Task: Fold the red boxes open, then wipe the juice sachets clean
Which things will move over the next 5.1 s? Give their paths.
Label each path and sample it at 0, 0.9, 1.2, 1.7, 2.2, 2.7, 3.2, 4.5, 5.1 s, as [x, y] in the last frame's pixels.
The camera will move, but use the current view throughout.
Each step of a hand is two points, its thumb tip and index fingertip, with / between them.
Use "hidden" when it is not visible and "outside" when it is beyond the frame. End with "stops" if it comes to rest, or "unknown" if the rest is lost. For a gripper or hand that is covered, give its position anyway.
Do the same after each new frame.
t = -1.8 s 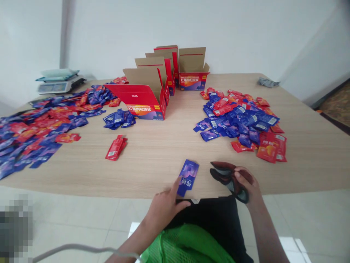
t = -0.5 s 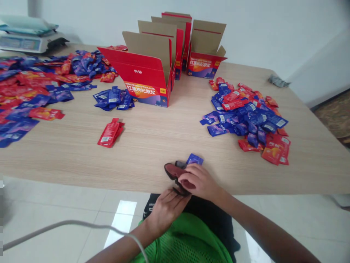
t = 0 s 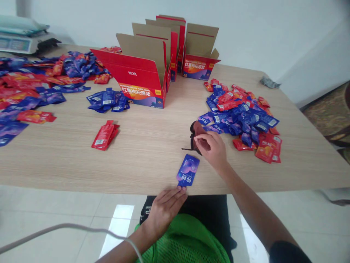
brown-lensed sunglasses: [198, 137] [184, 160] [182, 162] [177, 175] [188, 143] [178, 175] [212, 139] [231, 170] [230, 168]
blue juice sachet: [188, 170] [185, 179] [186, 175] [190, 162] [188, 170] [190, 162] [188, 170] [177, 171] [180, 169]
left hand: [180, 202]/[189, 196] [182, 201]/[188, 197] [182, 201]/[189, 197] [182, 201]/[188, 197] [181, 200]/[188, 196] [182, 201]/[188, 198] [181, 203]/[189, 195] [179, 157]/[180, 151] [181, 199]/[185, 189]
right hand: [196, 144]/[193, 141] [189, 167]/[186, 165] [185, 169]/[183, 168] [185, 177]/[182, 177] [191, 147]/[189, 147] [183, 180]/[179, 180] [211, 144]/[212, 140] [231, 172]/[233, 170] [228, 168]/[231, 166]

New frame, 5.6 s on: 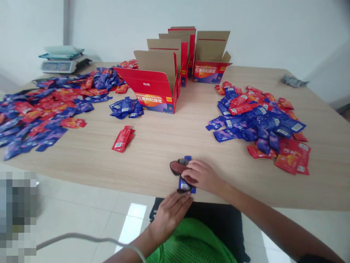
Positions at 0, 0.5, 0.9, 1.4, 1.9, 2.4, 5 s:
brown-lensed sunglasses: [181, 172] [175, 182] [182, 149] [179, 177] [186, 148] [177, 166] hidden
blue juice sachet: [187, 181] [187, 165] [187, 176] [185, 169] [187, 177] [186, 184] hidden
left hand: [187, 209]/[193, 201] [186, 208]/[193, 201] [185, 208]/[193, 201] [186, 207]/[192, 202] [186, 207]/[193, 200] [186, 207]/[193, 201] [107, 102]/[112, 96]
right hand: [185, 178]/[183, 178] [183, 183]/[180, 182] [187, 153]/[184, 152] [185, 184]/[181, 183] [187, 157]/[184, 154] [182, 172]/[179, 171] unknown

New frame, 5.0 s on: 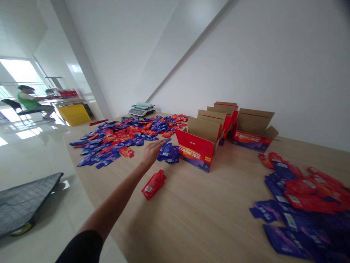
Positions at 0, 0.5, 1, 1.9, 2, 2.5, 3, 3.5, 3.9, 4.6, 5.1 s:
brown-lensed sunglasses: hidden hidden outside outside outside outside outside outside outside outside [250, 238]
blue juice sachet: [284, 240] [284, 240] [284, 240] [292, 249] [277, 259] outside outside outside outside outside outside
left hand: [161, 147]/[165, 143] [169, 156]/[168, 152] [193, 177]/[192, 174] [281, 249]/[279, 249] [269, 250]/[269, 254] outside outside outside outside outside outside

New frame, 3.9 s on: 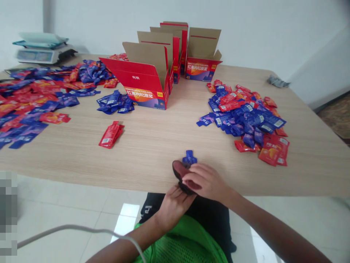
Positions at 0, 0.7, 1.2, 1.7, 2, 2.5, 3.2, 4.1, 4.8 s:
brown-lensed sunglasses: [184, 177] [185, 170] [190, 138] [184, 168] [186, 141] [185, 173] [223, 149] [229, 172] [229, 170]
blue juice sachet: [190, 161] [189, 163] [190, 169] [188, 164] [190, 169] [189, 163] [189, 170] [192, 175] [190, 167]
left hand: [191, 199]/[198, 194] [192, 198]/[198, 192] [191, 198]/[198, 191] [192, 198]/[198, 192] [191, 198]/[198, 191] [191, 198]/[197, 195] [196, 194]/[197, 179] [195, 194]/[198, 184] [178, 181]/[180, 171]
right hand: [190, 177]/[186, 177] [191, 173]/[187, 169] [191, 143]/[189, 141] [188, 173]/[184, 173] [189, 145]/[186, 145] [189, 178]/[185, 177] [224, 150]/[226, 147] [231, 173]/[232, 170] [231, 172]/[233, 170]

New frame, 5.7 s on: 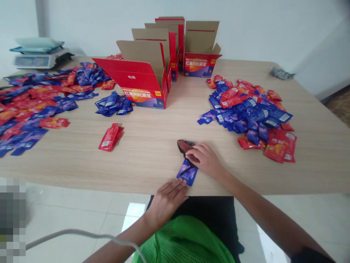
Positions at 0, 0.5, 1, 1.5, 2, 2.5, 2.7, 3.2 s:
brown-lensed sunglasses: [187, 150] [179, 171] [191, 146] [190, 138] [181, 164] [185, 153] [179, 172] [209, 133]
blue juice sachet: [188, 172] [190, 158] [187, 172] [189, 169] [187, 167] [186, 175] [190, 160] [188, 168]
right hand: [190, 156]/[187, 155] [184, 176]/[181, 175] [191, 155]/[189, 150] [193, 143]/[192, 141] [185, 172]/[182, 171] [190, 162]/[188, 158] [184, 178]/[180, 177] [207, 138]/[208, 135]

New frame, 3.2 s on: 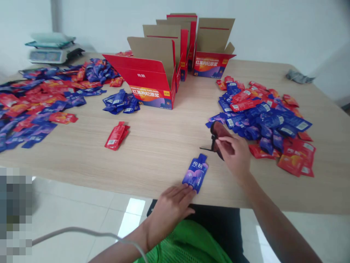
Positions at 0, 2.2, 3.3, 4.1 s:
brown-lensed sunglasses: [219, 139] [229, 159] [224, 185] [229, 191]
blue juice sachet: [195, 174] [110, 97] hidden hidden
blue juice sachet: [215, 121] [215, 121] [218, 118] [199, 148]
left hand: [196, 210]/[197, 194] [120, 110]/[122, 103] [219, 127]/[214, 119] [198, 149]/[195, 142]
right hand: [217, 144]/[219, 140] [230, 158]/[232, 157] [225, 185]/[223, 183] [233, 192]/[229, 189]

